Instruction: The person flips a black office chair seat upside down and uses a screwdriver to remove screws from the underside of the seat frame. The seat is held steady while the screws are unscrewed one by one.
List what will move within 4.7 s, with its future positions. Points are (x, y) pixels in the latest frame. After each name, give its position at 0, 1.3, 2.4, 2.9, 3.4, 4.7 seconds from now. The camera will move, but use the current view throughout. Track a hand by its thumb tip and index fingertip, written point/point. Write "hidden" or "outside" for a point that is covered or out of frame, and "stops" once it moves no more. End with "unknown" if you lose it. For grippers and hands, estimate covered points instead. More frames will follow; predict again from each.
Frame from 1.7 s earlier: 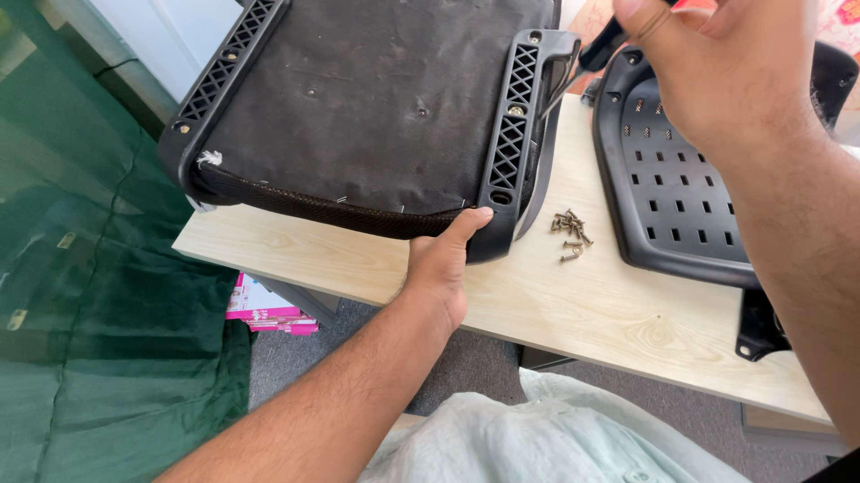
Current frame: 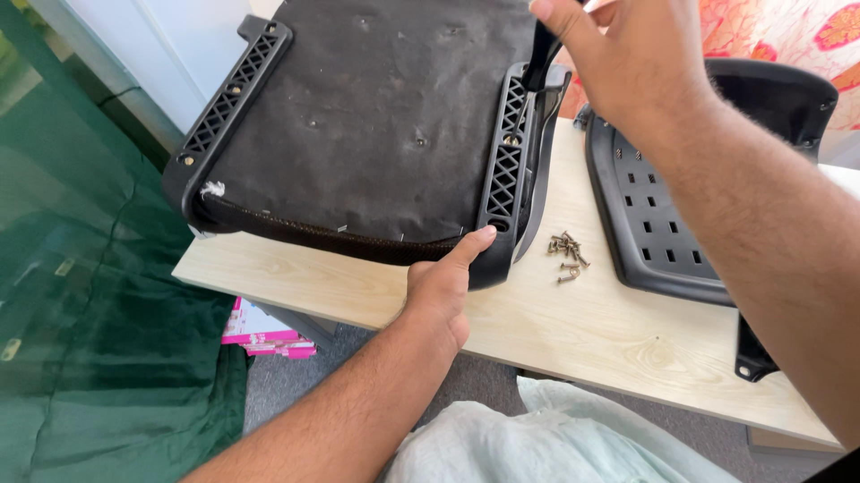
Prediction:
black-handled screwdriver: hidden (531, 37) (548, 45) (549, 42) (543, 46) (548, 32)
left hand: (490, 231)/(480, 254) (488, 233)/(477, 256) (484, 233)/(470, 256) (483, 231)/(459, 253) (484, 227)/(475, 239) (482, 233)/(462, 256)

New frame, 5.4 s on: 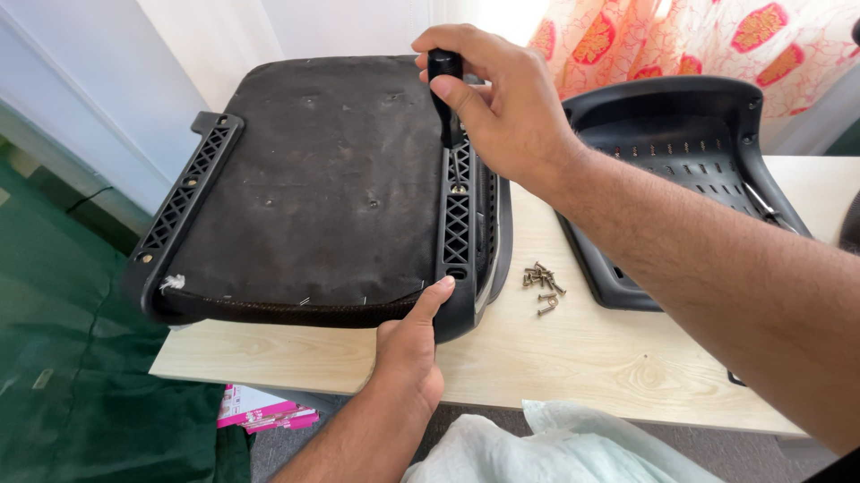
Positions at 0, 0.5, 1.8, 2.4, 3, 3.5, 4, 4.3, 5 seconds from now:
black-handled screwdriver: (449, 118) (446, 125) (457, 112) stops
right hand: (437, 83)/(422, 42) (423, 95)/(413, 49) (440, 70)/(435, 30) (449, 66)/(436, 32) (453, 56)/(452, 17) (454, 57)/(463, 29) (458, 54)/(447, 23) (445, 64)/(446, 27) (445, 68)/(447, 30)

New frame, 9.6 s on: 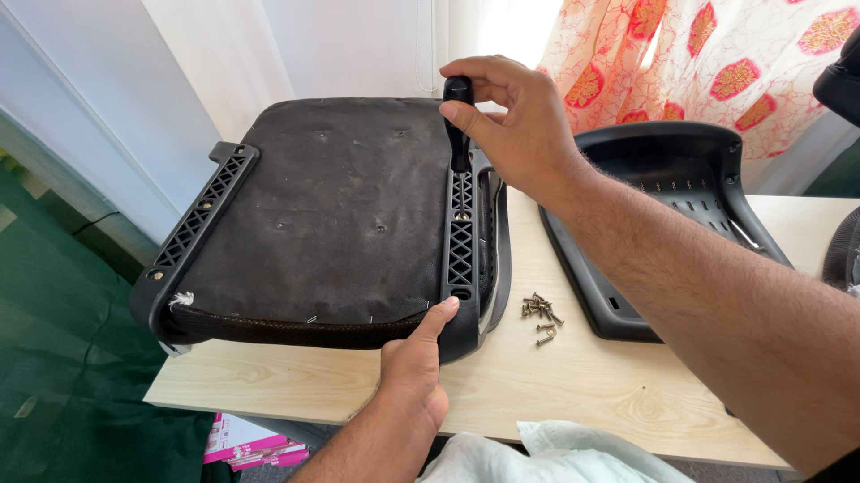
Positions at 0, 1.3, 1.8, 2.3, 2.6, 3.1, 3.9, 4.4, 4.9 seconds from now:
black office chair seat with armrests: (333, 220) (331, 226) (336, 223) (334, 222) (337, 222) (337, 222) (340, 223) (343, 227) (361, 228)
black-handled screwdriver: (460, 144) (455, 147) (455, 145) (452, 146) (457, 141) (464, 139) (458, 149) (478, 146) (504, 161)
left hand: (453, 303)/(435, 331) (461, 302)/(455, 319) (462, 300)/(436, 344) (460, 302)/(438, 340) (460, 301)/(440, 338) (459, 303)/(440, 343) (458, 302)/(444, 334) (455, 310)/(448, 333) (446, 331)/(447, 341)
right hand: (446, 113)/(445, 72) (439, 115)/(426, 75) (429, 112)/(427, 78) (433, 109)/(427, 76) (433, 104)/(433, 75) (451, 94)/(449, 71) (441, 112)/(431, 85) (469, 95)/(465, 87) (504, 130)/(505, 119)

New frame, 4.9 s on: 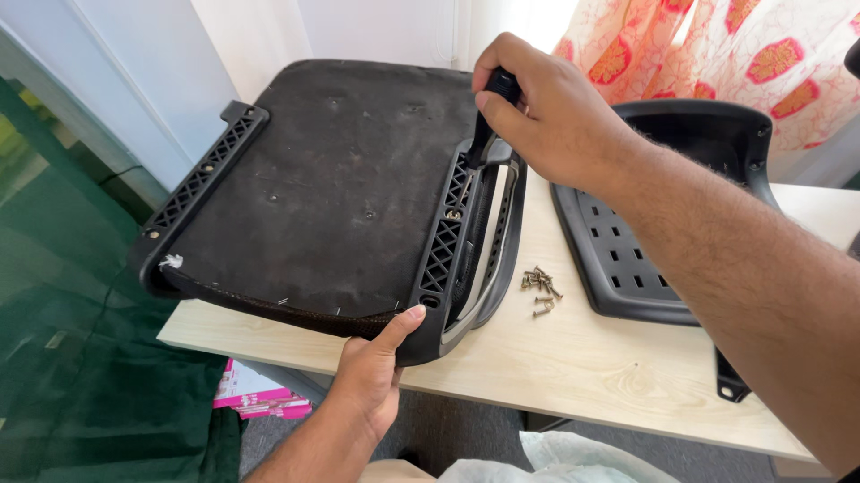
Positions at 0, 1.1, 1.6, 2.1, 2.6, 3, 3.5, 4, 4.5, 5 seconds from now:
black office chair seat with armrests: (336, 200) (337, 202) (323, 199) (323, 204) (321, 212) stops
black-handled screwdriver: (482, 138) (451, 149) (442, 137) (428, 142) (428, 157) (424, 156) (426, 149) (422, 147) (418, 145) (437, 140)
left hand: (416, 313)/(420, 322) (392, 318)/(397, 327) (393, 316)/(401, 335) (391, 314)/(403, 336) (389, 316)/(403, 332) (392, 311)/(401, 329) stops
right hand: (484, 103)/(487, 90) (419, 110)/(443, 110) (406, 97)/(443, 91) (403, 117)/(415, 105) (425, 145)/(425, 132) (375, 124)/(402, 107) (373, 117)/(393, 100) (397, 111)/(405, 109) (390, 88)/(393, 74) (416, 70)/(408, 64)

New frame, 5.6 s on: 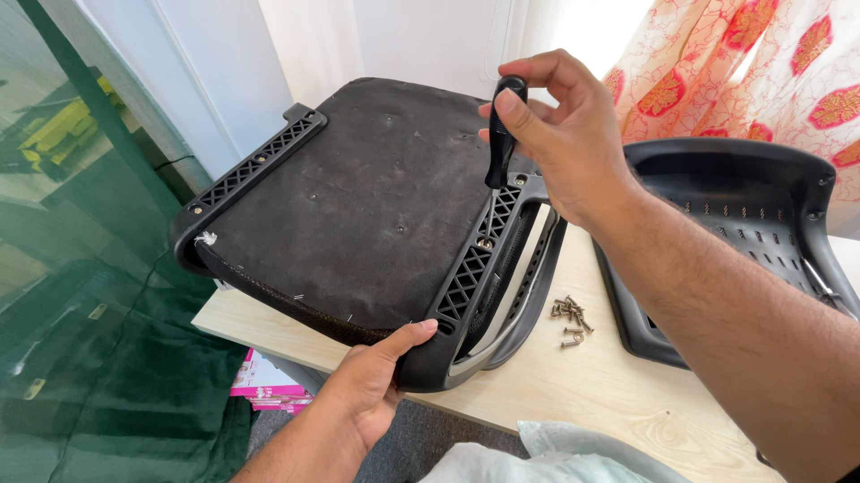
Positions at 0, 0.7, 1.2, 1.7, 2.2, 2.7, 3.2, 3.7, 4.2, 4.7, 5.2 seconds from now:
black-handled screwdriver: (499, 157) (523, 154) (524, 156) (523, 151) (514, 149) (497, 148) (485, 143) (488, 143) (498, 145) (495, 145) (503, 146)
right hand: (505, 90)/(504, 73) (565, 65)/(545, 79) (577, 62)/(541, 85) (568, 66)/(533, 80) (569, 63)/(516, 73) (537, 60)/(488, 77) (513, 56)/(484, 70) (507, 55)/(490, 72) (522, 58)/(507, 80) (528, 54)/(494, 68) (539, 45)/(506, 66)

